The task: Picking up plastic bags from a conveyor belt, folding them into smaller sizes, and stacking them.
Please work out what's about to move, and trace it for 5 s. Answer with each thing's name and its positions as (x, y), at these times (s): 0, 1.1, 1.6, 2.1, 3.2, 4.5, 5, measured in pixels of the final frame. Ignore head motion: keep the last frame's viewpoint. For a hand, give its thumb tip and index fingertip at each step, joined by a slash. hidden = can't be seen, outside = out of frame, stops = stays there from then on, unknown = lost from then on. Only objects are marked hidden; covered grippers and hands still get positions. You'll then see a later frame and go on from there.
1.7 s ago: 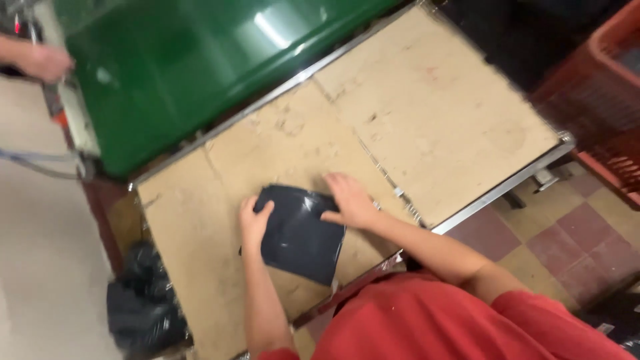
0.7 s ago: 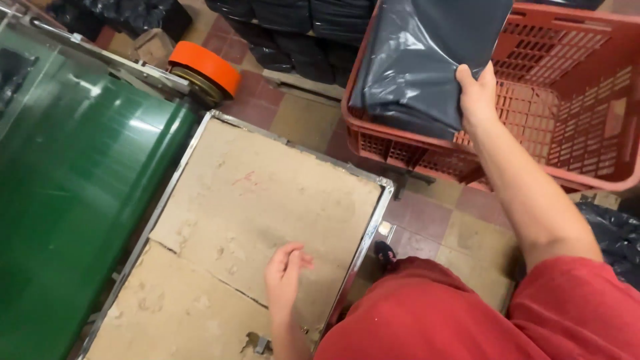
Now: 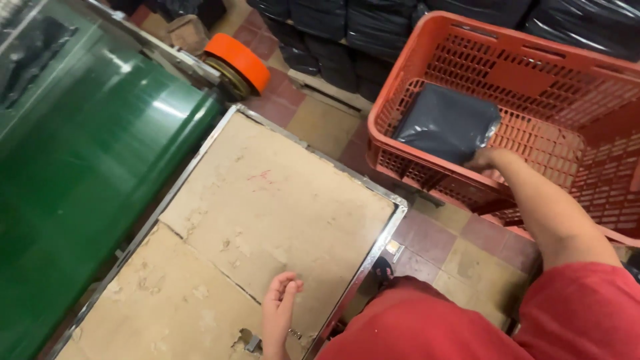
left hand: (292, 283)/(295, 276) outside outside outside (81, 322)/(99, 313) outside outside
right hand: (462, 161)/(473, 165) (225, 321)/(231, 290) unknown

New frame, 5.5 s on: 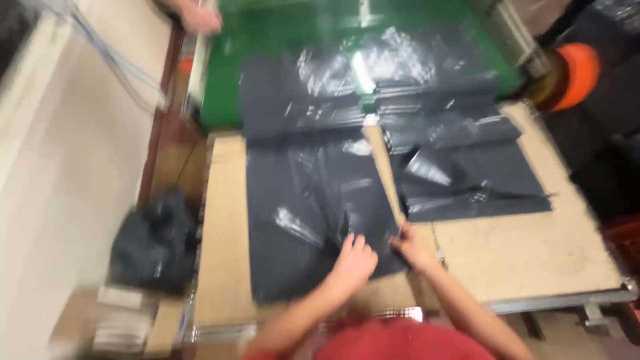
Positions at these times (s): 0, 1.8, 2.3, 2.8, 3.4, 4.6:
black plastic bag: (308, 180) (332, 205) (317, 225) (313, 194) (310, 186) (328, 247)
left hand: (370, 261)/(369, 255) (278, 342)/(292, 318) (208, 214)/(228, 215) (251, 192)/(244, 199) (274, 178)/(289, 179) (324, 293)/(323, 296)
right hand: (389, 238)/(386, 228) (440, 286)/(419, 285) (392, 186)/(402, 188) (345, 131)/(353, 130) (331, 128)/(332, 124) (332, 311)/(325, 300)

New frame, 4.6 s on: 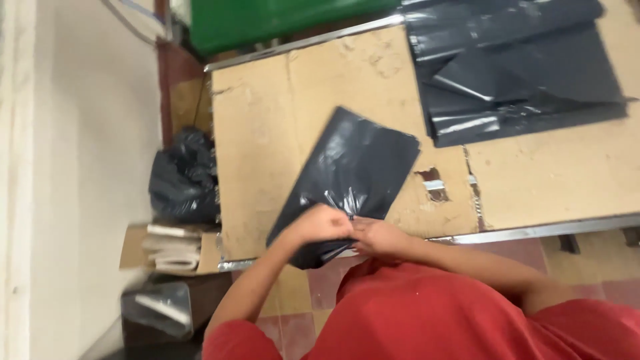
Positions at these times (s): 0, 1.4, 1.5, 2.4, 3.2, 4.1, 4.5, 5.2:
black plastic bag: (347, 180) (333, 173) stops
black plastic bag: (515, 65) (475, 21) (476, 24) (546, 169) (478, 112) (503, 144) (487, 153) (514, 157)
left hand: (345, 226)/(345, 229) (494, 147)/(475, 122) (485, 152)/(474, 115) (550, 296)/(586, 302) (426, 75)/(416, 83) (451, 104)/(450, 96) (426, 114)/(413, 111) (529, 210)/(518, 208)
right hand: (355, 243)/(348, 232) (585, 67)/(607, 59) (591, 60)/(615, 46) outside (561, 29)/(581, 16) outside/(638, 90) (616, 171)/(600, 158) (493, 218)/(494, 199)

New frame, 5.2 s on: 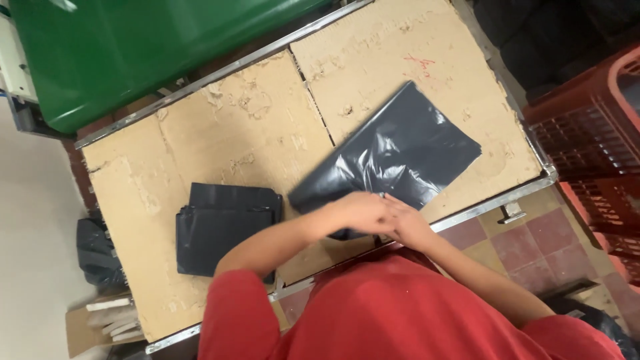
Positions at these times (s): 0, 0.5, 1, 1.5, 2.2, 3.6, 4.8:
black plastic bag: (226, 226) (226, 226) (226, 226) (230, 235) (237, 224) (302, 218) outside
black plastic bag: (395, 160) (419, 147) (425, 148) (383, 161) (360, 173) (303, 200) outside
left hand: (395, 226)/(390, 222) (374, 139)/(359, 147) (391, 134)/(373, 129) (207, 218)/(191, 217) (180, 226)/(175, 233) (268, 180)/(226, 152) (506, 169)/(504, 167)
right hand: (375, 233)/(375, 214) (451, 178)/(441, 182) (468, 162)/(488, 152) (414, 144)/(419, 136) (391, 162)/(400, 164) (328, 200)/(324, 184) outside

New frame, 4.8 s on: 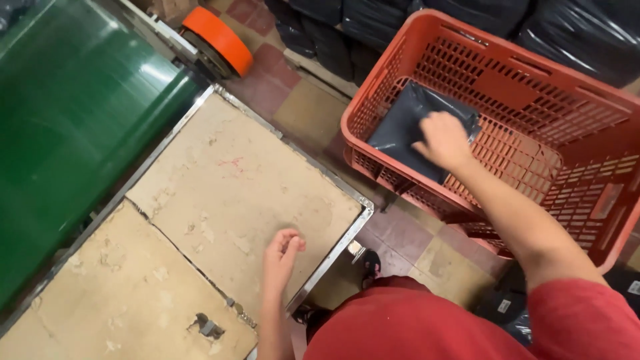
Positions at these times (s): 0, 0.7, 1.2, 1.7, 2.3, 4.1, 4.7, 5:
left hand: (296, 240)/(299, 236) (255, 295)/(256, 289) outside/(186, 354) outside (78, 322)/(81, 317) outside outside outside
right hand: (420, 148)/(427, 129) (407, 169)/(408, 117) (279, 197)/(275, 179) (187, 304)/(187, 274) (157, 230)/(165, 220) outside (138, 321)/(159, 299) (142, 334)/(153, 322)

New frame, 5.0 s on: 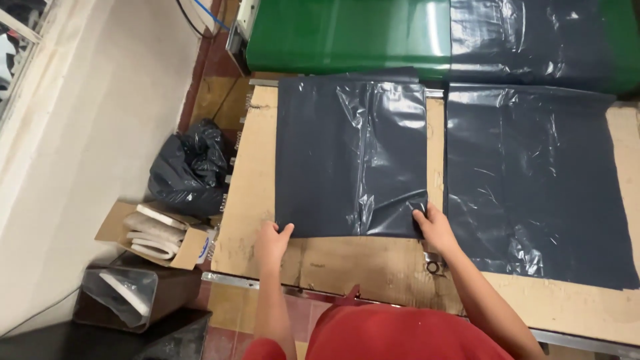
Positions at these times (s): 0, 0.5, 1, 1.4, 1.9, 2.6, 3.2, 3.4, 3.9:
black plastic bag: (352, 158) (355, 170) (361, 159) (362, 154) (358, 204) (354, 219) (354, 240) (361, 264) (358, 234)
left hand: (291, 224)/(278, 230) (283, 238)/(279, 243) (388, 190)/(378, 161) (364, 162)/(364, 157) (276, 156)/(297, 165) (334, 206)/(320, 179) (313, 290)/(306, 289) (336, 268)/(333, 272) (306, 220)/(298, 221)
right hand: (412, 210)/(415, 208) (421, 232)/(426, 230) (428, 158)/(442, 146) (406, 106)/(411, 99) (432, 233)/(420, 225) (370, 197)/(385, 166) (328, 290)/(322, 257) (359, 306)/(341, 292) (443, 260)/(441, 256)

